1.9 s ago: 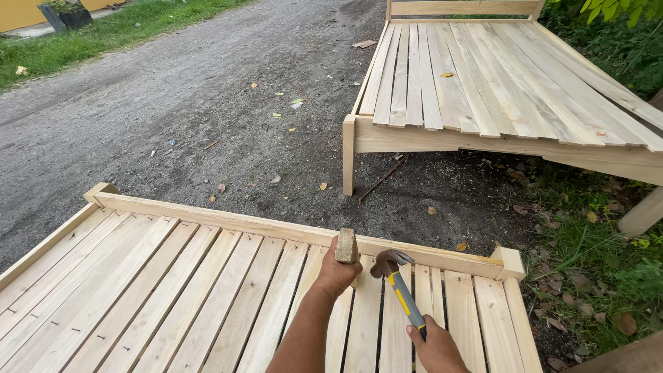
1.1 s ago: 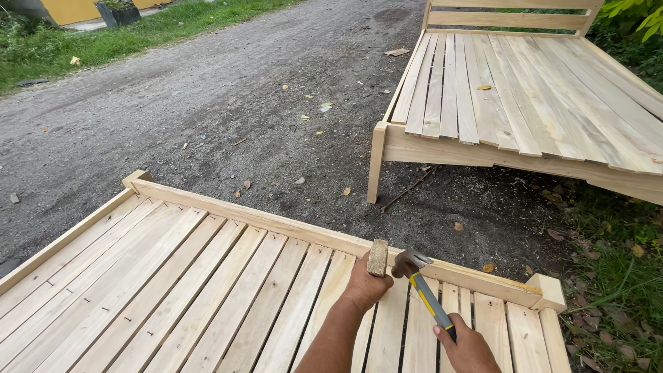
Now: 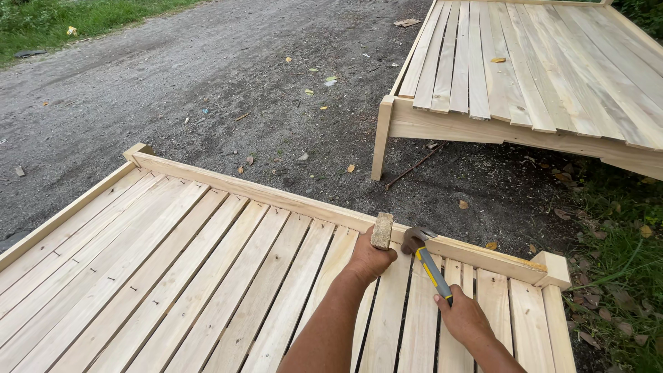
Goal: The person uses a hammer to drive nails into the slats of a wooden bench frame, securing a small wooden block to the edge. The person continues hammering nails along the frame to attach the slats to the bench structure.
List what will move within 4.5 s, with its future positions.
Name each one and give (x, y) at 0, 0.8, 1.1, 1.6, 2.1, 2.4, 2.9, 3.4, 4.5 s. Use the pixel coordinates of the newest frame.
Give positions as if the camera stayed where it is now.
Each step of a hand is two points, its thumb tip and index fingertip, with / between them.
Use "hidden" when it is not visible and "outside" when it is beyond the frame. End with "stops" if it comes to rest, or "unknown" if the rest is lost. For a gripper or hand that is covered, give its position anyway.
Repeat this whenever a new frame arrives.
claw hammer with grey and yellow handle: (433, 271) (443, 259) (431, 276) (430, 275) (430, 275) (420, 277) (425, 279) (413, 262) (406, 255)
wedge-shaped wooden block: (382, 234) (380, 232) (382, 232) (382, 232) (384, 231) (382, 240) (365, 248) (358, 260) (357, 259)
left hand: (396, 254)/(391, 231) (393, 252)/(388, 232) (395, 256)/(389, 231) (404, 251)/(400, 237) (405, 257)/(397, 235) (393, 261)/(388, 223) (375, 265)/(367, 230) (366, 273)/(363, 239) (364, 272)/(362, 240)
right hand: (436, 295)/(448, 300) (440, 275)/(448, 278) (432, 297)/(442, 306) (429, 295)/(442, 300) (432, 298)/(443, 308) (421, 300)/(434, 308) (424, 301)/(438, 310) (411, 279)/(422, 287) (412, 270)/(426, 275)

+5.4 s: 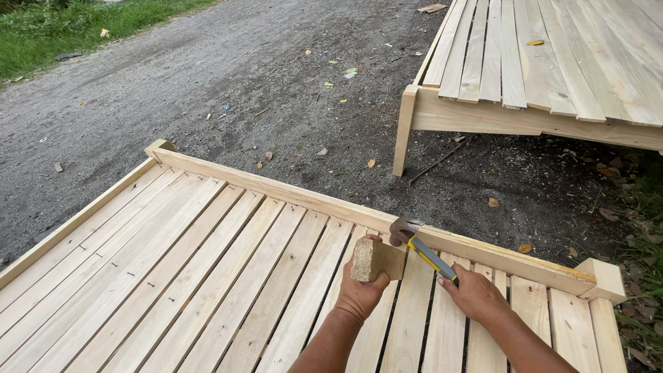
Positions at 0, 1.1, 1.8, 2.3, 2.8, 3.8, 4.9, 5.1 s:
claw hammer with grey and yellow handle: (433, 260) (428, 259) (429, 260) (430, 267) (435, 274) (438, 277) (406, 249) (401, 252)
wedge-shaped wooden block: (376, 260) (376, 259) (377, 259) (380, 260) (404, 278) (324, 236) (339, 224) (340, 230)
left hand: (383, 276)/(380, 239) (384, 274)/(380, 240) (385, 273)/(383, 237) (393, 272)/(386, 239) (416, 292)/(413, 247) (329, 247)/(324, 215) (348, 231)/(345, 225) (348, 229)/(345, 226)
right hand: (438, 277)/(452, 282) (429, 277)/(442, 290) (434, 274)/(447, 290) (435, 282)/(447, 296) (440, 291)/(450, 307) (440, 292)/(449, 310) (395, 253)/(404, 267) (397, 260)/(403, 275)

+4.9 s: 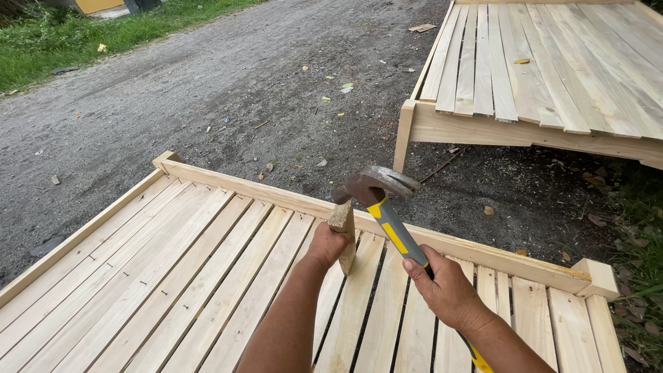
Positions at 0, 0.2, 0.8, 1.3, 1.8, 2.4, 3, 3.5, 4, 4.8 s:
claw hammer with grey and yellow handle: (412, 254) (408, 257) (408, 257) (406, 261) (405, 260) (435, 268) (407, 294) (408, 352) (403, 333) (434, 313)
wedge-shaped wooden block: (344, 232) (345, 238) (348, 237) (348, 241) (349, 242) (361, 230) (344, 232) stops
left hand: (353, 238)/(349, 232) (353, 237)/(350, 233) (358, 243)/(352, 237) (359, 244)/(353, 240) (359, 247)/(354, 241) (366, 248)/(360, 240) (354, 237)/(356, 236) (358, 241)/(354, 227) (355, 233)/(355, 220) (358, 240)/(355, 226)
right hand: (403, 257)/(411, 271) (405, 264)/(409, 279) (406, 264)/(413, 284) (403, 273)/(413, 284) (404, 274)/(414, 289) (432, 277)/(434, 297) (414, 317)/(427, 330) (426, 356)/(420, 347) (416, 336)/(407, 332) (446, 346)/(448, 339)

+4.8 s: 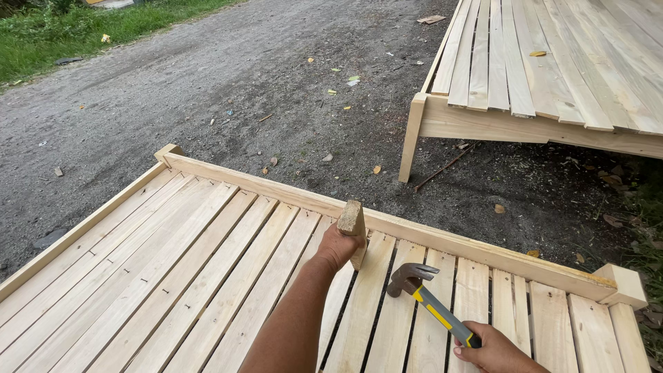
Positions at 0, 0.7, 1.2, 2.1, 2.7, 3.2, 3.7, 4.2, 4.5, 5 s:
claw hammer with grey and yellow handle: (441, 314) (412, 263) (424, 253) (420, 266) (423, 261) (419, 269) (437, 238) (416, 256) (416, 262) (419, 246)
left hand: (365, 239)/(362, 224) (370, 251)/(366, 224) (373, 253)/(368, 222) (372, 253)/(368, 222) (371, 250)/(365, 220) (369, 252)/(362, 219) (368, 246)/(365, 220) stops
right hand: (453, 348)/(456, 340) (416, 279)/(429, 282) (421, 268)/(430, 275) (419, 274)/(424, 288) (426, 270)/(429, 286) (423, 285)/(431, 301) (433, 244)/(435, 257) (421, 265)/(429, 283) (417, 268)/(429, 281) (421, 258)/(428, 272)

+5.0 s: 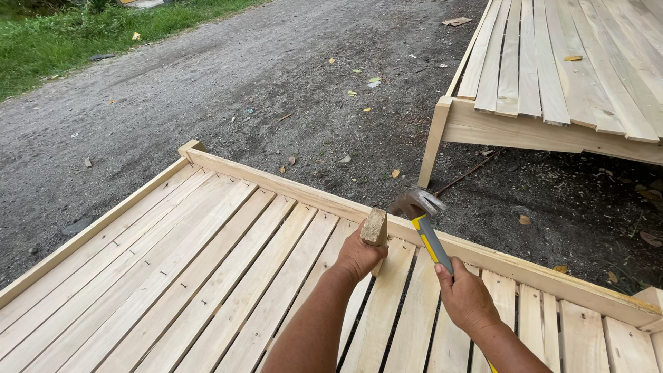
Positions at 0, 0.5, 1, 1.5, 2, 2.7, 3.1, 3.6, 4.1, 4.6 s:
claw hammer with grey and yellow handle: (438, 254) (429, 279) (425, 278) (422, 278) (423, 277) (434, 285) (433, 283) (431, 278) stops
wedge-shaped wooden block: (375, 232) (369, 233) (393, 236) (386, 224) (397, 303) (420, 249) (421, 271) (367, 245) (310, 226) (349, 219)
left hand: (385, 252)/(383, 227) (382, 246)/(378, 232) (396, 256)/(389, 231) (400, 246)/(395, 212) (401, 320)/(408, 287) (422, 259)/(417, 229) (416, 279)/(415, 247) (379, 262)/(371, 227) (310, 229)/(299, 202) (361, 231)/(356, 199)
right hand: (440, 267)/(447, 282) (433, 294)/(445, 312) (430, 294)/(442, 310) (427, 295)/(438, 312) (428, 294)/(440, 310) (432, 293)/(445, 310) (433, 293)/(445, 311) (435, 295)/(448, 313) stops

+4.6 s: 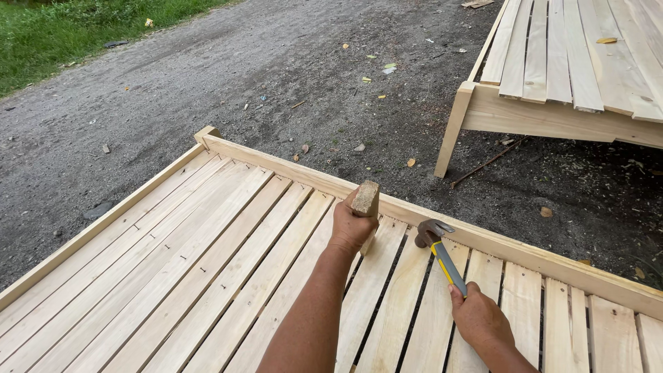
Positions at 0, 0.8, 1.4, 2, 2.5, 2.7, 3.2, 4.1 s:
claw hammer with grey and yellow handle: (449, 268) (419, 268) (428, 251) (430, 245) (427, 246) (425, 248) (423, 255) (422, 253)
wedge-shaped wooden block: (366, 208) (375, 210) (373, 210) (373, 210) (371, 209) (375, 205) (356, 216) (338, 200)
left hand: (378, 220)/(373, 188) (386, 232)/(382, 191) (384, 231)/(380, 191) (384, 229)/(378, 190) (380, 231)/(374, 192) (389, 216)/(383, 188) (362, 225)/(354, 192) (343, 210)/(343, 178)
right hand: (453, 285)/(465, 307) (427, 288)/(438, 304) (434, 262)/(448, 274) (433, 261)/(445, 271) (429, 255)/(442, 270) (429, 258)/(442, 273) (425, 272)/(439, 287) (426, 272)/(439, 289)

